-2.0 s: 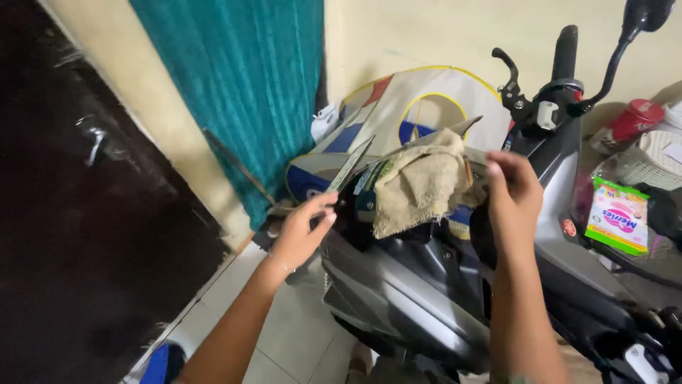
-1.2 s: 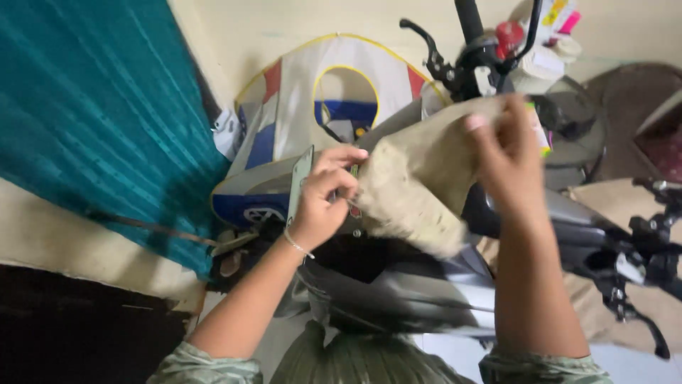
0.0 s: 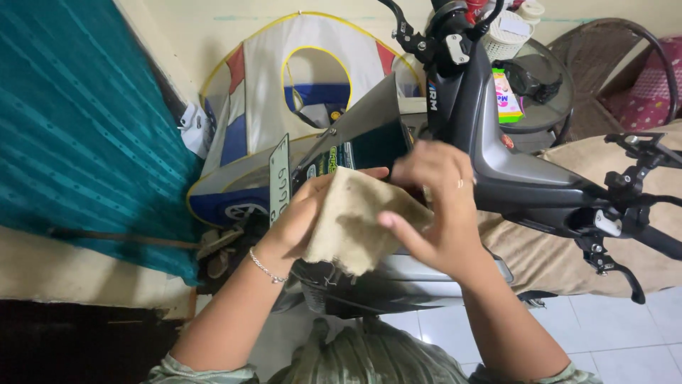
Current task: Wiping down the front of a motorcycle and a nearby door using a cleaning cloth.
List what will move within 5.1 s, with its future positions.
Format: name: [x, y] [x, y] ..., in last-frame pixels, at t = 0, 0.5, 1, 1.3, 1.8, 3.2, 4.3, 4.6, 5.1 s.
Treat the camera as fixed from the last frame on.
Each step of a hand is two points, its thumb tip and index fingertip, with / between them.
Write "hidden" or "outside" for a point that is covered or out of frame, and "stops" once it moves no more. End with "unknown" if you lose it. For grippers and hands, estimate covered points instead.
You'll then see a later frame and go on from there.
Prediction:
beige cleaning cloth: [360, 221] [337, 199] [373, 171] [376, 155] [388, 89] [433, 164] [395, 151] [361, 178] [308, 149]
left hand: [345, 180]/[381, 173] [308, 149]/[332, 135] [369, 155]/[352, 122] [394, 144]/[377, 108] [397, 66]/[398, 65] [446, 177]/[457, 142] [394, 170]/[399, 149] [338, 158]/[351, 155] [296, 144]/[298, 129]
right hand: [378, 208]/[404, 171] [353, 189]/[363, 190] [473, 161]/[503, 135] [430, 190]/[454, 165] [429, 184]/[451, 160] [456, 183]/[489, 165] [462, 185]/[492, 165] [476, 180]/[508, 167] [478, 183]/[502, 168]

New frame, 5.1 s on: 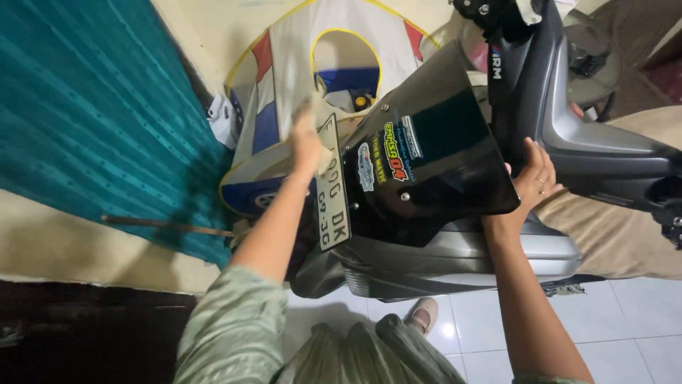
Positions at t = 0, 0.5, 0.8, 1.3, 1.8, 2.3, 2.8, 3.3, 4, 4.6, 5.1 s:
beige cleaning cloth: [319, 133] [327, 200] [309, 248] [325, 146] [332, 211] [303, 286] [293, 147] [320, 171] [276, 238] [317, 161] [314, 250]
left hand: [306, 128]/[307, 113] [321, 226]/[332, 188] [295, 245]/[310, 224] [318, 157]/[318, 128] [323, 237]/[335, 201] [286, 280]/[302, 268] [290, 150]/[285, 128] [321, 203]/[327, 166] [270, 235]/[279, 224] [317, 183]/[318, 144] [310, 241]/[332, 218]
right hand: [502, 158]/[531, 140] [504, 159]/[522, 141] [509, 157]/[540, 141] [511, 166]/[541, 145] [499, 161]/[532, 142] [514, 169]/[541, 151] [494, 166]/[532, 146] [504, 170]/[533, 144] [520, 163]/[543, 144] [511, 165]/[531, 146] [502, 159]/[525, 139]

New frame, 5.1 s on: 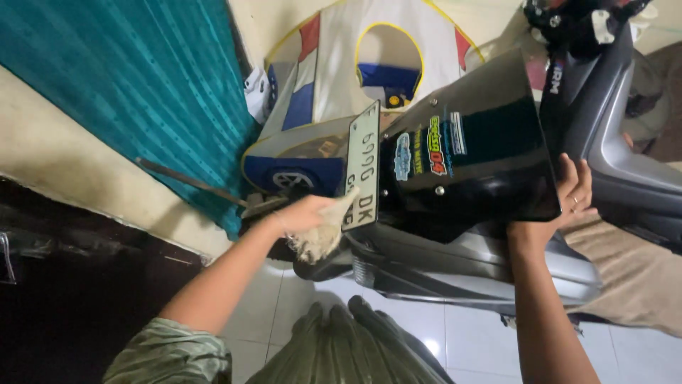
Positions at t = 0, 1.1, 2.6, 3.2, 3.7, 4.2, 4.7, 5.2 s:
beige cleaning cloth: [323, 233] [368, 162] [351, 221] [366, 106] [362, 181] [342, 218] [448, 75] [475, 151]
left hand: [321, 223]/[347, 204] [365, 194]/[385, 160] [340, 252]/[360, 212] [348, 132]/[360, 86] [346, 212]/[372, 171] [321, 229]/[333, 196] [434, 89]/[454, 63] [459, 197]/[497, 155]
right hand: [537, 173]/[566, 157] [528, 168]/[563, 149] [530, 169]/[561, 151] [534, 179]/[567, 164] [532, 185]/[557, 165] [539, 184]/[556, 166] [541, 176]/[552, 154] [537, 170]/[545, 148]

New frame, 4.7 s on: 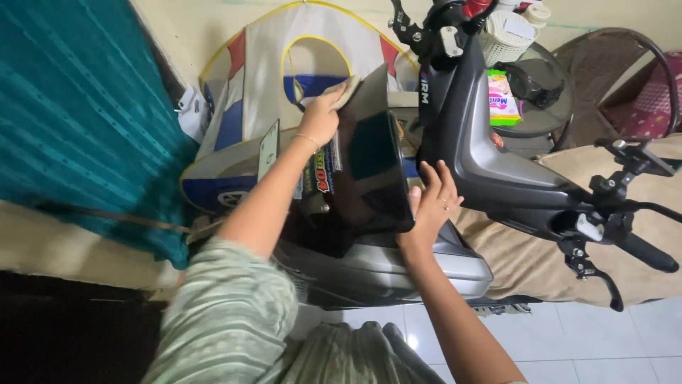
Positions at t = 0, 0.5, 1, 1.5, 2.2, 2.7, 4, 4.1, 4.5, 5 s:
beige cleaning cloth: [341, 94] [345, 169] [286, 242] [295, 124] [315, 219] [279, 224] [306, 222] [302, 258] [283, 254] [297, 231]
left hand: [330, 107]/[344, 82] [340, 214]/[362, 172] [258, 251]/[263, 235] [283, 144]/[289, 131] [318, 258]/[318, 225] [278, 248]/[272, 225] [305, 252]/[309, 227] [298, 285]/[305, 259] [280, 240]/[276, 229] [300, 230]/[282, 205]
right hand: [415, 186]/[427, 164] [409, 181]/[420, 159] [404, 178]/[412, 153] [403, 182]/[408, 156] [400, 177]/[404, 151] [395, 177]/[397, 151] [390, 176]/[394, 152] [390, 176]/[393, 152] [393, 171]/[396, 149] [402, 168]/[406, 145]

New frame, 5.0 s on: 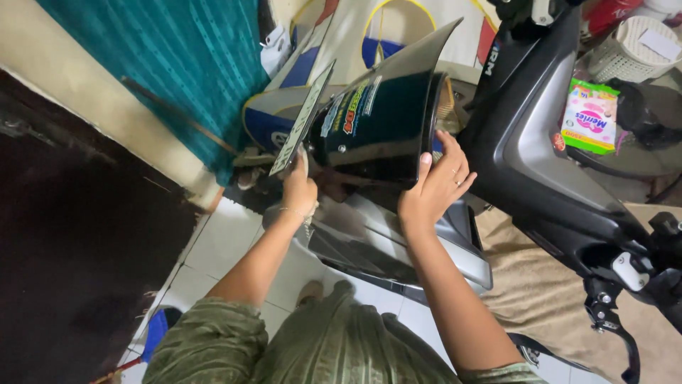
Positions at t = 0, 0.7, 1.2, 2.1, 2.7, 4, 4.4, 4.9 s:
beige cleaning cloth: [303, 181] [360, 174] [355, 164] [474, 165] [505, 262] [519, 181] [533, 212] [464, 83]
left hand: [306, 181]/[299, 151] [371, 214]/[375, 164] [326, 162]/[344, 132] [438, 216]/[505, 161] [506, 238]/[522, 232] [459, 110]/[473, 64] [447, 91]/[455, 45] [444, 83]/[445, 35]
right hand: [425, 155]/[441, 134] [439, 154]/[453, 135] [450, 157]/[463, 139] [461, 191]/[465, 176] [561, 300]/[496, 244] [511, 199]/[501, 158] [562, 202]/[548, 201] [453, 102]/[461, 68]

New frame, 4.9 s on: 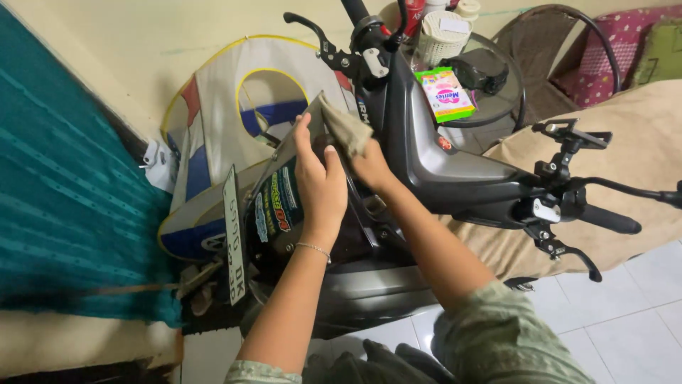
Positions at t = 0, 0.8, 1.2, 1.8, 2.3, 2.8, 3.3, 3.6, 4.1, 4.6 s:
beige cleaning cloth: [345, 128] [389, 183] [345, 136] [371, 219] [452, 256] [354, 170] [401, 237] [413, 245] [408, 241] [279, 323]
left hand: [328, 147]/[305, 114] [332, 141]/[313, 112] [321, 140]/[303, 114] [311, 133]/[293, 107] [320, 136]/[304, 108] [317, 136]/[302, 111] [332, 158]/[315, 132] [340, 214]/[311, 184] outside outside
right hand: [347, 145]/[336, 120] [408, 192]/[400, 178] [361, 158]/[356, 154] [365, 257]/[351, 248] [462, 256]/[443, 234] [356, 206]/[341, 179] [411, 266]/[383, 239] [433, 267]/[399, 247] [430, 262]/[399, 234] [294, 311]/[277, 308]

